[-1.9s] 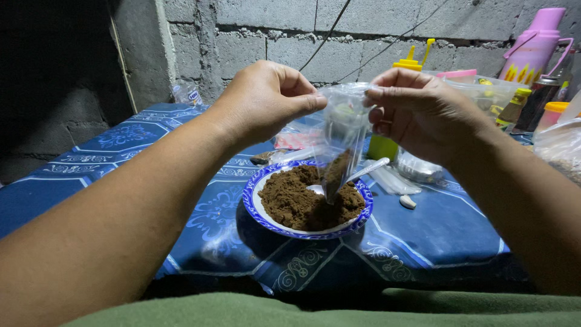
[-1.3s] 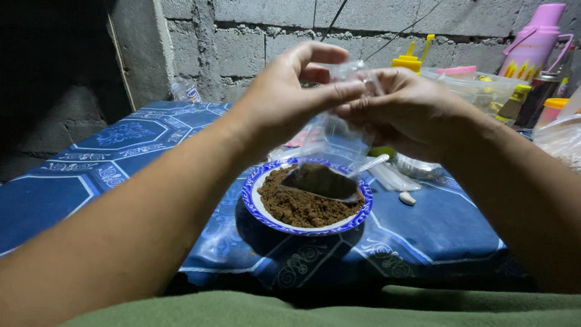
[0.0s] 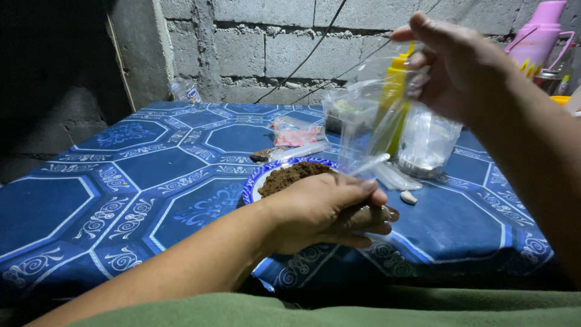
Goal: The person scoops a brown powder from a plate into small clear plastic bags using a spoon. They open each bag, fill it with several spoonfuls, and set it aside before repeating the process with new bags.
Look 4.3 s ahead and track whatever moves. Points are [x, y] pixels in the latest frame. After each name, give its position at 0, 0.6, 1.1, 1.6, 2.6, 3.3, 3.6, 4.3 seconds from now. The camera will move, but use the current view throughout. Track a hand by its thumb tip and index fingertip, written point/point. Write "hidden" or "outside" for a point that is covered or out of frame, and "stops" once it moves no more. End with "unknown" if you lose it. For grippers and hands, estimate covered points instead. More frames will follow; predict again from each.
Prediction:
small clear plastic bag of brown powder: [365, 168] [361, 178] [344, 170] [338, 167] [342, 165] [340, 151] [337, 156] [347, 170]
left hand: [371, 183]/[384, 204] [362, 178]/[371, 198] [345, 175]/[356, 197] [337, 175]/[346, 196] [342, 171]/[352, 191] [345, 152]/[354, 173] [346, 152]/[358, 173] [353, 174]/[361, 192]
right hand: [414, 16]/[394, 35] [382, 107]/[378, 113] [442, 21]/[423, 44] [411, 26]/[396, 45] [367, 55]/[355, 67] [415, 31]/[413, 43] [369, 105]/[337, 121] [352, 127]/[346, 132]

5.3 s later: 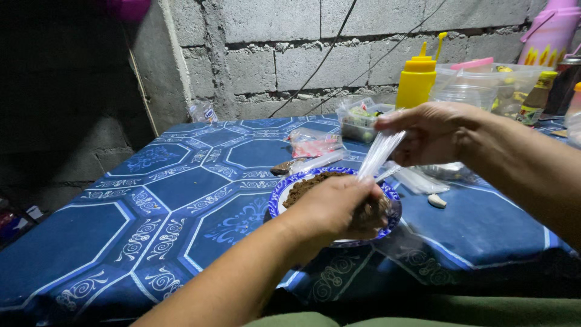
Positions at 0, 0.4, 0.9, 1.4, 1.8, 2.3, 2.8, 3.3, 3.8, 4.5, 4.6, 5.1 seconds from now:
small clear plastic bag of brown powder: [370, 186] [341, 168] [326, 154] [328, 156] [338, 165] [339, 161] [334, 168] [324, 183] [332, 184] [346, 184] [343, 189] [345, 176]
left hand: [371, 183]/[380, 204] [339, 163]/[352, 176] [315, 139]/[318, 156] [316, 135]/[316, 152] [331, 142]/[330, 157] [330, 147]/[329, 156] [323, 156]/[328, 171] [320, 155]/[331, 168] [335, 166]/[334, 164] [344, 168]/[343, 163] [338, 174]/[333, 170] [327, 160]/[331, 160]
right hand: [386, 120]/[388, 125] [385, 129]/[354, 103] [346, 156]/[351, 182] [349, 147]/[346, 171] [353, 142]/[354, 176] [351, 139]/[350, 174] [356, 150]/[364, 181] [359, 143]/[371, 167] [372, 125]/[374, 143] [360, 161]/[355, 158] [355, 165]/[354, 162] [348, 152]/[337, 151]

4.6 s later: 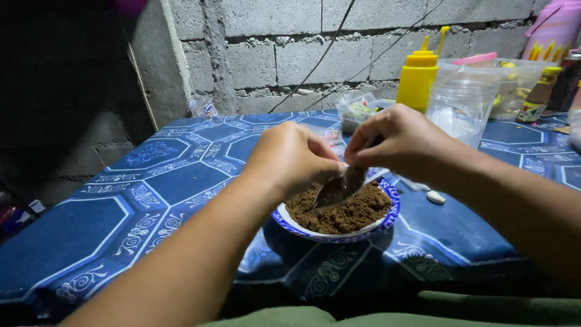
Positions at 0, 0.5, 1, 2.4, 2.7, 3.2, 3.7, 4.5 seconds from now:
small clear plastic bag of brown powder: [340, 186] [343, 173] [350, 178] [334, 155] [330, 158] [278, 144] hidden hidden
left hand: [335, 171]/[331, 167] [324, 157]/[329, 157] [339, 163]/[343, 162] [344, 158]/[343, 165] [338, 163]/[336, 166] [266, 133]/[267, 146] [284, 167]/[285, 159] [301, 167]/[306, 160]
right hand: [353, 162]/[352, 159] [346, 149]/[335, 148] [347, 158]/[355, 135] [357, 156]/[356, 159] [352, 164]/[353, 162] [370, 160]/[360, 165] [428, 165]/[430, 168] [422, 165]/[429, 168]

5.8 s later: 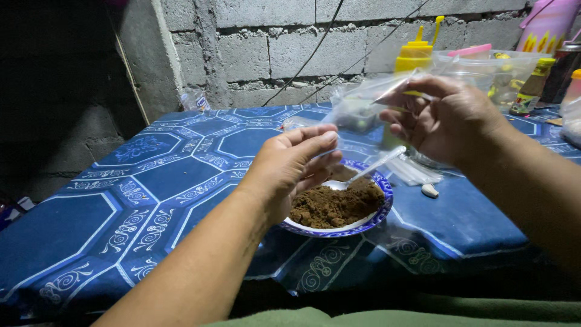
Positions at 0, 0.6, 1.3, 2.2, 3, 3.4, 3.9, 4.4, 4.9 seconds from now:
small clear plastic bag: [365, 109] [354, 128] [342, 139] [337, 139] [354, 138] [341, 138] [340, 145] [323, 155] [330, 161]
left hand: [330, 137]/[333, 133] [320, 136]/[323, 149] [307, 135]/[313, 162] [314, 151]/[319, 159] [325, 158]/[333, 163] [309, 139]/[319, 160] [310, 143]/[314, 167] [321, 116]/[312, 144] [335, 139]/[339, 147]
right hand: [410, 77]/[398, 88] [401, 103]/[391, 109] [388, 118]/[379, 125] [376, 126]/[368, 131] [397, 103]/[390, 111] [383, 118]/[377, 126] [383, 120]/[374, 129] [324, 143]/[321, 141] [345, 130]/[351, 129]

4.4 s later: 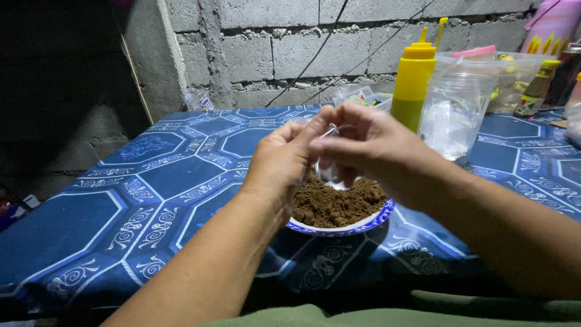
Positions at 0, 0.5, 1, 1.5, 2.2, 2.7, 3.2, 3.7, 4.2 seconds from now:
small clear plastic bag: [327, 154] [333, 161] [332, 159] [317, 167] [318, 176] [318, 167] [298, 170] [297, 172] [302, 172]
metal spoon: [340, 184] [340, 184] [340, 184] [340, 184] [340, 184] [340, 184] [360, 168] [390, 126] [394, 160]
left hand: [325, 115]/[316, 143] [338, 139]/[342, 146] [310, 150]/[312, 140] [293, 151]/[280, 132] [300, 157]/[310, 147] [299, 162]/[305, 148] [277, 158]/[279, 146] [276, 163]/[277, 152] [282, 161]/[283, 152]
right hand: [328, 142]/[325, 141] [348, 130]/[355, 129] [344, 150]/[352, 146] [329, 161]/[336, 151] [332, 177]/[314, 181] [389, 127]/[387, 125] [388, 137]/[379, 146] [411, 97]/[406, 107] [416, 132]/[407, 146]

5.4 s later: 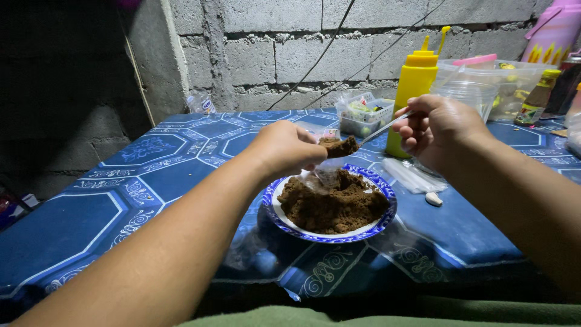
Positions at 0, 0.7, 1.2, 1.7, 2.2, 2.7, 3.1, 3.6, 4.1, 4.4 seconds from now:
small clear plastic bag: [318, 171] [322, 164] [319, 162] [325, 161] [335, 160] [344, 161] [341, 138] [331, 124] [320, 145] [317, 146]
metal spoon: [372, 135] [344, 124] [397, 94] [389, 174] [373, 185] stops
left hand: [319, 157]/[317, 161] [323, 137]/[321, 139] [319, 131]/[311, 132] [325, 129]/[320, 129] [336, 135]/[338, 138] [331, 148]/[331, 155] [334, 111]/[336, 114] [314, 119]/[308, 121] [313, 120]/[310, 118] [304, 125]/[303, 125]
right hand: [413, 103]/[404, 112] [355, 102]/[347, 109] [447, 52]/[432, 67] [410, 165]/[408, 170] [361, 133]/[361, 149] [352, 134]/[352, 126] [367, 108]/[355, 108] [357, 135]/[349, 130] [388, 147]/[380, 149] [426, 166]/[428, 174]

